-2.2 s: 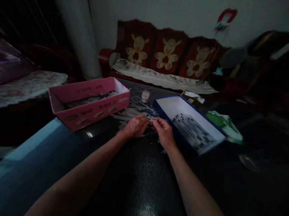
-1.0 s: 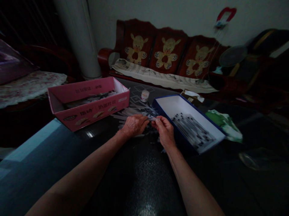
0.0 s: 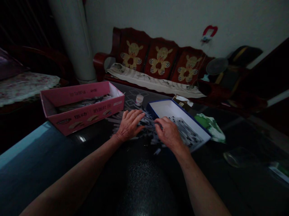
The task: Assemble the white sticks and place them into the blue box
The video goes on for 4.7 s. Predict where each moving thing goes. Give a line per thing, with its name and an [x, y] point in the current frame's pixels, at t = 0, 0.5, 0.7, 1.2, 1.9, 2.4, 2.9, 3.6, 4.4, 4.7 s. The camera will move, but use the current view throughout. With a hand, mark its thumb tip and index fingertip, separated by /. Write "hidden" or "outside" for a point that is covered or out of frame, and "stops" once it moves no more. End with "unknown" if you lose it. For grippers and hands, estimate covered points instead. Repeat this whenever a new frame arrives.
translucent white pen barrel: [152, 122] [183, 128] hidden hidden hidden hidden hidden hidden hidden hidden
translucent white pen barrel: hidden hidden hidden hidden hidden [141, 119] [129, 113] [131, 114] [139, 119] [141, 121]
left hand: [144, 126]/[145, 114] [138, 121]/[141, 113] [137, 121]/[141, 116] [126, 111]/[128, 107] [126, 111]/[128, 107] [137, 115]/[139, 114] [132, 108]/[133, 109] [134, 110]/[136, 109] [143, 122]/[146, 119] [145, 124]/[148, 123]
right hand: [157, 124]/[154, 122] [185, 130]/[184, 128] [175, 127]/[173, 126] [150, 138]/[148, 138] [131, 137]/[131, 138] [145, 126]/[144, 125] [135, 146]/[132, 147] [138, 131]/[137, 130] [154, 116]/[152, 117] [151, 118]/[148, 119]

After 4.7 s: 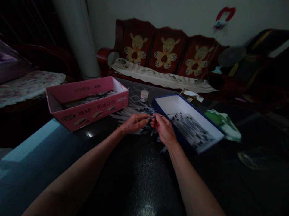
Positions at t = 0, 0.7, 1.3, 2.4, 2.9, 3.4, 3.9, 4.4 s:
left hand: [150, 121]/[153, 119] [149, 121]/[153, 118] [146, 116]/[150, 113] [146, 115]/[149, 111] [148, 120]/[150, 117] [148, 122]/[150, 120] [147, 122]/[148, 123] [150, 123]/[151, 121]
right hand: [156, 115]/[153, 116] [165, 112]/[165, 112] [156, 130]/[152, 131] [144, 134]/[143, 134] [153, 117]/[154, 115] [151, 119]/[151, 116] [152, 121]/[150, 118] [154, 119]/[152, 125]

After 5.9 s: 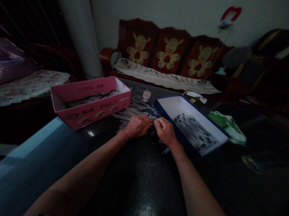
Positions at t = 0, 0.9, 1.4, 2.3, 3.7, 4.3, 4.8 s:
translucent white pen barrel: [152, 121] [139, 111] [144, 113] [152, 119] [152, 118] [156, 117] [157, 116]
left hand: [152, 124]/[153, 122] [142, 107]/[146, 107] [148, 113]/[151, 111] [153, 122]/[156, 121] [151, 121]/[151, 125] [149, 119]/[150, 116] [150, 119]/[152, 112]
right hand: [155, 120]/[155, 127] [150, 125]/[147, 129] [155, 133]/[150, 133] [160, 116]/[161, 114] [156, 117]/[157, 113] [164, 113]/[165, 112] [165, 118]/[161, 115]

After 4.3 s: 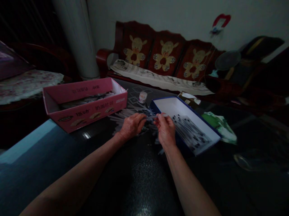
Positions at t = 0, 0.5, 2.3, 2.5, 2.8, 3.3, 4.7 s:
left hand: [145, 120]/[146, 117] [146, 120]/[148, 113] [126, 110]/[129, 108] [121, 105]/[126, 104] [135, 109]/[136, 112] [140, 112]/[141, 109] [141, 116]/[142, 113]
right hand: [159, 114]/[160, 113] [160, 119]/[157, 116] [143, 129]/[141, 129] [148, 125]/[147, 123] [142, 126]/[140, 124] [142, 132]/[140, 133] [140, 139]/[138, 139]

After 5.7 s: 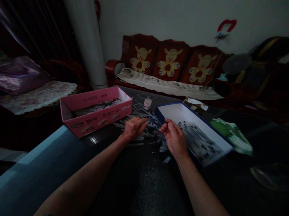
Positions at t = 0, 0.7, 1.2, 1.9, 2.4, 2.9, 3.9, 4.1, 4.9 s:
translucent white pen barrel: [144, 121] [148, 125] [149, 126] [151, 125] [147, 122] [149, 126] [152, 128] stops
left hand: [147, 123]/[147, 120] [151, 127]/[152, 124] [151, 129]/[153, 125] [149, 127]/[153, 122] [147, 126]/[150, 121] [150, 128]/[151, 125] [152, 130]/[154, 127] stops
right hand: [169, 123]/[165, 120] [168, 123]/[164, 123] [167, 124]/[166, 123] [156, 131]/[153, 130] [157, 143]/[155, 144] [154, 136]/[153, 136] [157, 129]/[156, 126] [156, 129]/[155, 125] [155, 130]/[153, 127]

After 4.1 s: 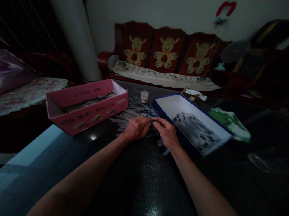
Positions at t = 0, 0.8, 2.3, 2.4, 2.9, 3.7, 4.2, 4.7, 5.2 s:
translucent white pen barrel: [149, 121] [149, 122] [151, 121] [151, 121] [151, 122] [152, 122] [153, 122] [152, 122] [141, 114]
left hand: [150, 124]/[152, 120] [149, 124]/[151, 122] [151, 124]/[151, 123] [151, 124]/[150, 123] [151, 124]/[151, 123] [152, 125]/[152, 124] [153, 125]/[152, 125] [153, 125]/[155, 122] [141, 109]/[144, 109]
right hand: [153, 122]/[153, 118] [152, 123]/[150, 120] [156, 123]/[155, 124] [155, 124]/[155, 123] [155, 124]/[155, 123] [156, 123]/[154, 127] [156, 122]/[156, 131] [157, 119]/[155, 129] [150, 124]/[147, 125]

